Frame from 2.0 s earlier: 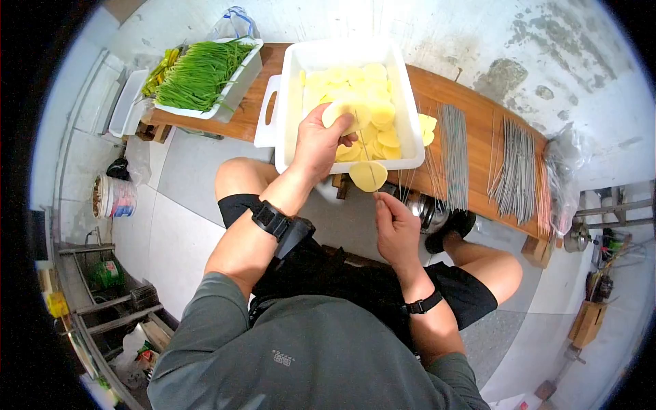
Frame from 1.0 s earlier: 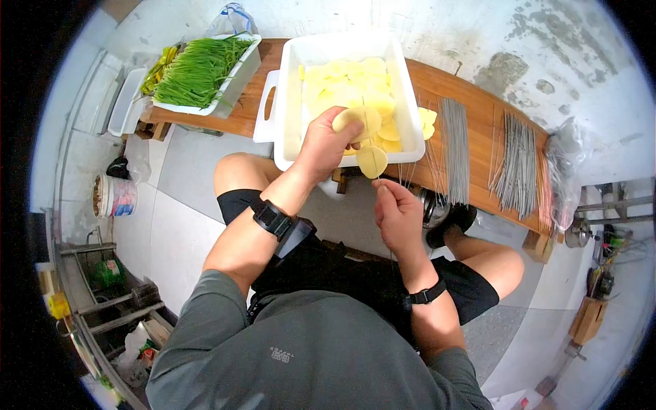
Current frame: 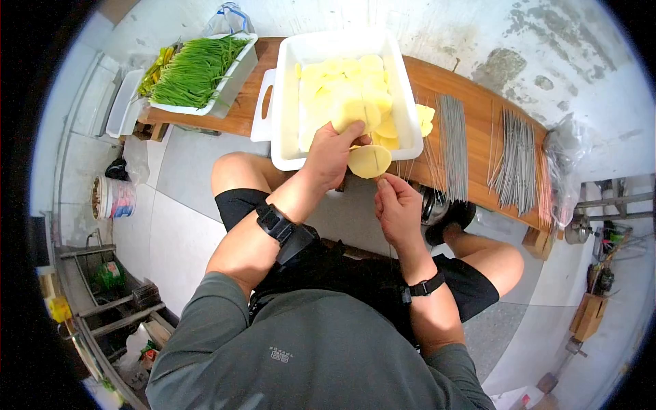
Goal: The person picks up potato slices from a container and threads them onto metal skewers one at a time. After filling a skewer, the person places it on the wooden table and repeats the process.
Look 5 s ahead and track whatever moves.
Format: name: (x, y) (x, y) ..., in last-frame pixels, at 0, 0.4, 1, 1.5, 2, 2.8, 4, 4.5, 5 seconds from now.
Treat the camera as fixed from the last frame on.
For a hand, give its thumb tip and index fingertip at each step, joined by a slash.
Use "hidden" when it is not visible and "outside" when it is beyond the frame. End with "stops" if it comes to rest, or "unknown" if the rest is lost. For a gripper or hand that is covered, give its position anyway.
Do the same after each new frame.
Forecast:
round yellow potato slice: (370, 161) (372, 157) (375, 154) (350, 128) (338, 132) (338, 121) (336, 109) (340, 116) (341, 118)
large yellow potato slice: (356, 117) (359, 122) (366, 121) (338, 104) (327, 107) (325, 95) (318, 86) (325, 91) (324, 92)
thin metal skewer: (380, 174) (382, 174) (379, 163) (356, 164) (341, 165) (342, 167) (342, 160) (345, 167) (347, 168)
thin metal skewer: hidden hidden hidden hidden (453, 147) (363, 161) (358, 177) stops
left hand: (360, 120)/(367, 120) (363, 125)/(371, 123) (377, 135)/(373, 135) (339, 117)/(347, 108) (326, 113)/(334, 107) (329, 103)/(340, 96) (323, 96)/(327, 86) (334, 101)/(338, 90) (335, 104)/(338, 88)
right hand: (380, 177)/(373, 175) (381, 174)/(372, 172) (380, 169)/(383, 157) (456, 156)/(463, 158) (455, 151)/(458, 153) (378, 202)/(377, 193) (369, 214)/(368, 205) (367, 207)/(368, 201) (368, 207)/(370, 200)

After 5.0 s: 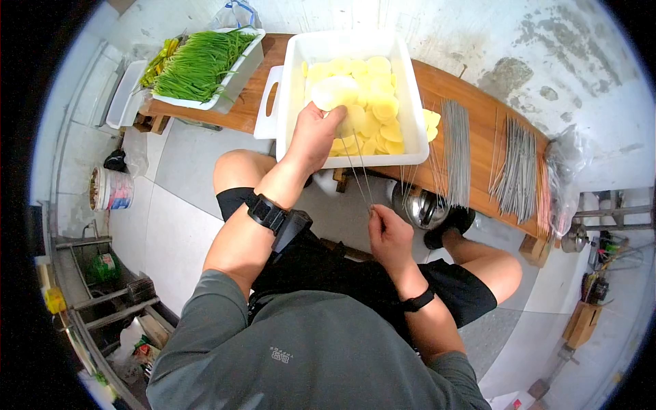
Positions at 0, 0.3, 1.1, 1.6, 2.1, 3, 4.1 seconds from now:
round yellow potato slice: (351, 121) (351, 122) (357, 131) (365, 133) (367, 150) (373, 166) (376, 165)
large yellow potato slice: (334, 93) (335, 95) (342, 101) (350, 102) (362, 119) (371, 137) (374, 137)
thin metal skewer: (354, 171) (355, 172) (358, 179) (367, 174) (371, 179) (375, 191) (377, 191)
thin metal skewer: (365, 178) (366, 177) (370, 179) (376, 175) (380, 180) (383, 186) (386, 185)
left hand: (345, 106)/(349, 90) (346, 106)/(351, 91) (351, 115)/(358, 99) (361, 116)/(366, 94) (365, 119)/(373, 106) (365, 118)/(378, 120) (370, 121)/(376, 127)
right hand: (373, 211)/(375, 204) (374, 209)/(375, 203) (374, 211)/(375, 203) (381, 210)/(380, 204) (385, 205)/(386, 198) (384, 197)/(384, 191) (387, 196)/(387, 191)

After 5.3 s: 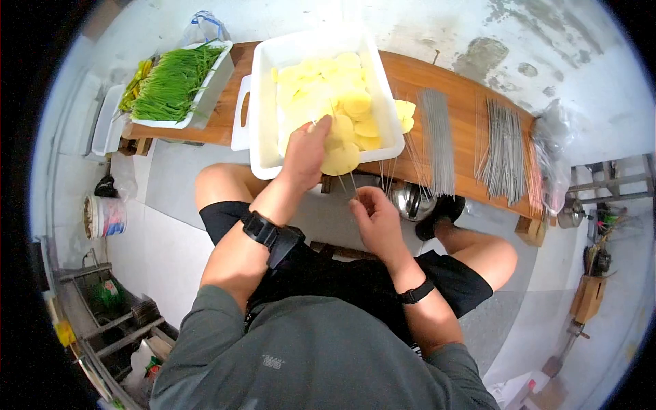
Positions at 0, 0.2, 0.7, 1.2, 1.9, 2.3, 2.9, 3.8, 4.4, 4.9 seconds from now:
round yellow potato slice: (340, 159) (364, 137) (404, 123) stops
large yellow potato slice: (335, 130) (358, 111) (402, 107) stops
thin metal skewer: (341, 182) (372, 176) (404, 153) (399, 153) (399, 153) hidden hidden hidden hidden hidden
thin metal skewer: (354, 182) (382, 173) (411, 152) (406, 153) (406, 153) hidden hidden hidden hidden hidden
left hand: (331, 114)/(340, 120) (327, 102)/(334, 111) (300, 102)/(300, 111) (330, 155)/(323, 137) (292, 124)/(286, 115) (301, 141)/(299, 121) (297, 113)/(292, 109) (299, 151)/(295, 127) (304, 117)/(296, 107) (321, 149)/(316, 131)
right hand: (357, 198)/(361, 191) (380, 186)/(379, 181) (400, 148)/(406, 141) (394, 160)/(415, 137) (443, 153)/(459, 146) (443, 157)/(455, 152) (442, 153)/(452, 147) (440, 153)/(451, 149) (440, 154)/(451, 149) (445, 150)/(450, 150)

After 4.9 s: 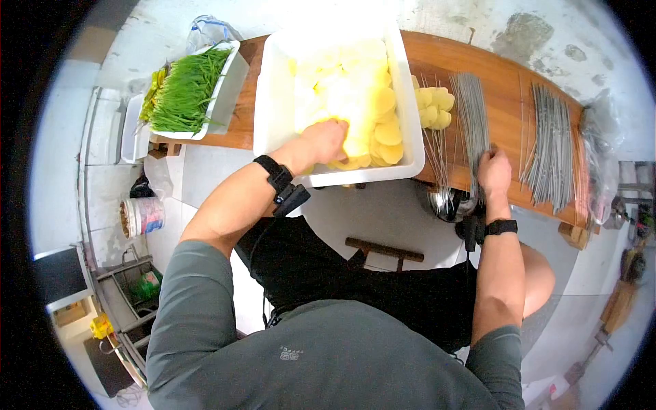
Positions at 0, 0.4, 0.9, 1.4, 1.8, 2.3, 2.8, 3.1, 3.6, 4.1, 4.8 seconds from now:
round yellow potato slice: hidden (331, 127) (315, 122) (301, 126) (289, 116) (300, 117) (304, 117) (315, 126) (319, 126) (329, 138) (457, 156)
thin metal skewer: hidden (487, 140) (386, 186) (349, 185) (366, 190) (361, 195) (360, 198) (365, 198) (364, 201) (365, 200) (459, 172)
left hand: (345, 155)/(338, 134) (331, 129)/(328, 124) (327, 120)/(334, 116) (310, 121)/(318, 118) (295, 115)/(302, 107) (307, 115)/(315, 112) (309, 113)/(317, 110) (326, 124)/(332, 117) (322, 119)/(325, 109) (332, 129)/(334, 123) (359, 119)/(348, 107)
right hand: (486, 149)/(493, 149) (490, 150)/(492, 152) (396, 200)/(399, 197) (360, 210)/(363, 202) (375, 216)/(375, 201) (373, 226)/(372, 210) (372, 228)/(372, 215) (373, 223)/(374, 209) (370, 225)/(371, 210) (371, 220)/(372, 208) (457, 183)/(451, 177)

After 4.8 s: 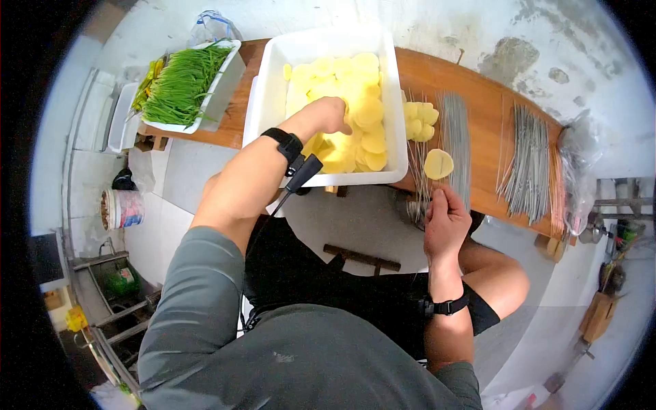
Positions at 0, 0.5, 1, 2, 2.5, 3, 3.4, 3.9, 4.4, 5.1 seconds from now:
round yellow potato slice: (439, 164) (427, 164) (361, 185) (381, 181) (350, 188) (365, 192) (352, 200) (352, 201) (352, 201) (354, 194)
thin metal skewer: (440, 178) (426, 180) (364, 192) (383, 190) (353, 195) (366, 199) (356, 205) stops
pale potato slice: hidden (331, 108) (318, 120) hidden hidden hidden hidden hidden hidden hidden
large yellow potato slice: hidden hidden hidden hidden (310, 133) (302, 128) (307, 128) (305, 127) (308, 126) (328, 140)
left hand: (349, 127)/(338, 114) (336, 97)/(335, 99) (324, 123)/(328, 114) (307, 127)/(299, 116) (306, 120)/(315, 115) (305, 129)/(311, 116) (311, 128)/(315, 117) (309, 127)/(317, 118) (314, 126)/(319, 118) (326, 131)/(329, 120)
right hand: (438, 189)/(432, 183) (426, 190)/(421, 185) (371, 211)/(369, 204) (387, 206)/(385, 199) (361, 214)/(358, 206) (369, 220)/(367, 212) (363, 225)/(359, 217) (363, 226)/(358, 219) (362, 225)/(357, 217) (361, 219)/(357, 213)

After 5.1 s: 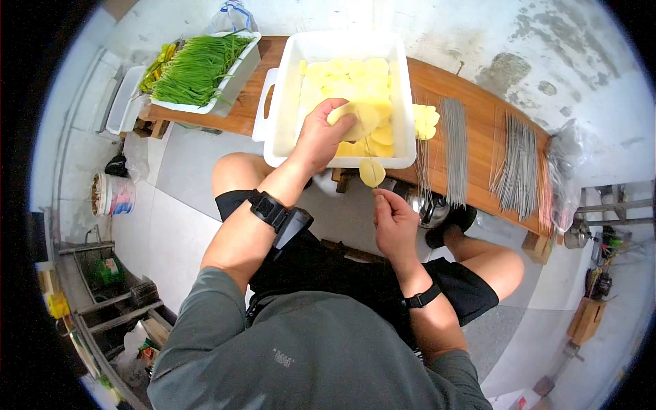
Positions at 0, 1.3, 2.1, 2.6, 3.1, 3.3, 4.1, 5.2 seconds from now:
round yellow potato slice: (372, 172) (372, 158) (377, 164) (383, 155) (360, 138) (355, 134) (344, 122) (341, 116)
thin metal skewer: (375, 182) (383, 173) (386, 176) (386, 169) (367, 177) (360, 170) (344, 164) (345, 167)
large yellow potato slice: (354, 121) (366, 125) (371, 130) (380, 121) (351, 112) (346, 107) (328, 98) (320, 89)
thin metal skewer: hidden hidden hidden hidden hidden (456, 149) (457, 146) (362, 175)
left hand: (354, 112)/(355, 105) (374, 136)/(374, 121) (372, 134)/(379, 131) (380, 139)/(372, 138) (349, 124)/(355, 119) (342, 120)/(349, 115) (331, 106)/(340, 102) (327, 96)/(335, 99)
right hand: (377, 194)/(373, 190) (386, 177)/(375, 176) (384, 178)/(378, 173) (388, 172)/(392, 164) (453, 149)/(457, 151) (456, 157)/(464, 161) (454, 149)/(456, 148) (375, 213)/(376, 205)

